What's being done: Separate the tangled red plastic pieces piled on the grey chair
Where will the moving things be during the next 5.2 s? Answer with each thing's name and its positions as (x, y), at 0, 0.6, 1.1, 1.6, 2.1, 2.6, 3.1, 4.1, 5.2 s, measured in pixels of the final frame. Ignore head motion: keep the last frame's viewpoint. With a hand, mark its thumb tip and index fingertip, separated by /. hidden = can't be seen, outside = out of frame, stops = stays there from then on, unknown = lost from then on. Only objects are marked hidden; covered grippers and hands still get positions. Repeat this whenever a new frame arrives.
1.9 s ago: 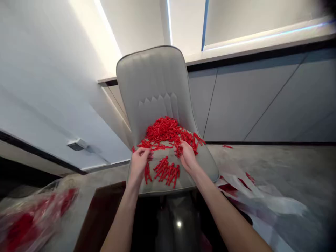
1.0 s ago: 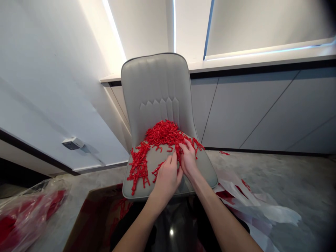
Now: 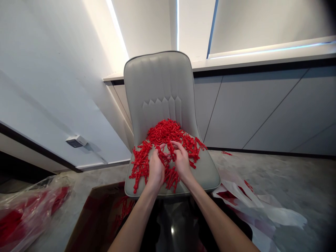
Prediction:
red plastic figure: (171, 151) (169, 150) (166, 150) (164, 149) (164, 149) (163, 149) (163, 149) (164, 153) (163, 150)
left hand: (159, 149)/(165, 144) (169, 150)/(168, 145) (167, 150)/(163, 148) (162, 148)/(161, 147) (164, 148)/(161, 145) (161, 148)/(160, 144) (160, 149)/(160, 145) (157, 148)/(156, 146) (161, 149)/(161, 148)
right hand: (174, 150)/(170, 143) (173, 152)/(168, 143) (169, 152)/(166, 142) (167, 152)/(164, 142) (168, 152)/(165, 141) (167, 153)/(164, 142) (166, 153)/(163, 142) (169, 151)/(166, 140) (168, 154)/(163, 143)

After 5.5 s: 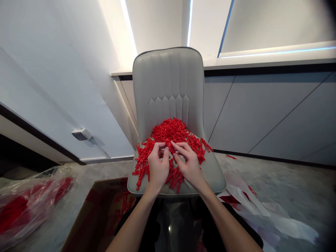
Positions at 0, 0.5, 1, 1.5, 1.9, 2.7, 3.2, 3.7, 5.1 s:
red plastic figure: (170, 148) (171, 149) (171, 152) (172, 151) (172, 152) (172, 151) (167, 152) (166, 153) (163, 154)
left hand: (168, 148)/(168, 147) (169, 149)/(169, 147) (167, 145)/(168, 142) (172, 148)/(173, 147) (174, 149)/(175, 147) (177, 150)/(181, 149) (161, 142)/(167, 140) (159, 142)/(165, 139) (158, 143)/(163, 140)
right hand: (175, 153)/(170, 141) (174, 155)/(170, 143) (175, 155)/(169, 145) (170, 155)/(169, 150) (169, 155)/(165, 154) (171, 154)/(168, 157) (173, 153)/(167, 163) (171, 156)/(174, 170) (167, 164)/(164, 171)

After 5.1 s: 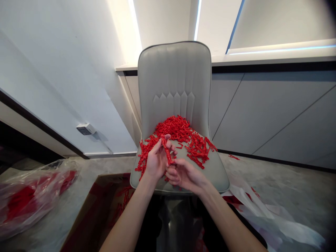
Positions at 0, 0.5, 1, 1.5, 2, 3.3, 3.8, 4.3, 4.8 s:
red plastic figure: (167, 151) (167, 152) (167, 151) (167, 151) (168, 152) (170, 151) (172, 151) (170, 152) (178, 147)
left hand: (162, 140)/(168, 136) (162, 140)/(168, 137) (162, 140)/(168, 136) (161, 140)/(167, 136) (162, 140)/(168, 135) (163, 140)/(168, 138) (166, 140)/(171, 141) (166, 140)/(171, 141) (172, 145)/(174, 144)
right hand: (172, 161)/(168, 168) (171, 162)/(165, 169) (171, 161)/(169, 170) (172, 160)/(171, 168) (171, 161)/(171, 169) (177, 158)/(176, 165) (174, 162)/(179, 170) (172, 164)/(176, 172) (174, 157)/(177, 166)

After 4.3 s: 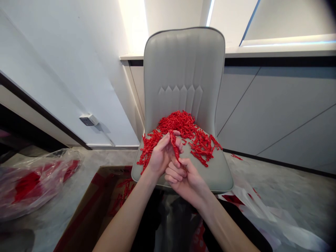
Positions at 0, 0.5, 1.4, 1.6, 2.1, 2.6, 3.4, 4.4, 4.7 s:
red plastic figure: (175, 147) (183, 142) (182, 140) (185, 140) (184, 139) (192, 141) (182, 151) (176, 160) hidden
left hand: (171, 135)/(177, 136) (177, 140)/(179, 139) (185, 144)/(184, 145) (191, 148)/(187, 150) (189, 146)/(185, 151) (187, 144)/(188, 150) (177, 138)/(183, 137) (179, 150)/(178, 147) (157, 139)/(159, 140)
right hand: (177, 160)/(181, 168) (179, 153)/(181, 162) (182, 150)/(185, 158) (187, 149)/(189, 161) (187, 148)/(188, 161) (194, 140)/(189, 155) (185, 149)/(190, 166) (204, 149)/(202, 150) (200, 155)/(200, 155)

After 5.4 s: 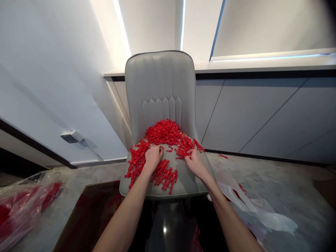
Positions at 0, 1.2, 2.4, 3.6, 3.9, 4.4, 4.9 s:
red plastic figure: (184, 153) (175, 155) (177, 153) (171, 156) (172, 156) (171, 155) (170, 154)
left hand: (162, 151)/(161, 151) (172, 151)/(173, 154) (174, 152)/(179, 150) (167, 148)/(168, 146) (138, 157)/(133, 155) (133, 156)/(134, 158) (157, 151)/(160, 152)
right hand: (187, 156)/(187, 153) (177, 152)/(177, 157) (178, 148)/(179, 150) (174, 150)/(174, 147) (176, 150)/(176, 146) (173, 152)/(174, 148) (173, 149)/(174, 146)

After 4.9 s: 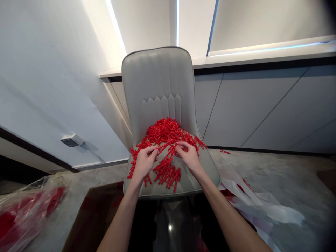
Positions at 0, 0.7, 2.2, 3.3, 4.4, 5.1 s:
left hand: (159, 150)/(161, 151) (166, 153)/(169, 151) (169, 155)/(171, 146) (171, 155)/(173, 147) (173, 156)/(175, 149) (174, 156)/(176, 150)

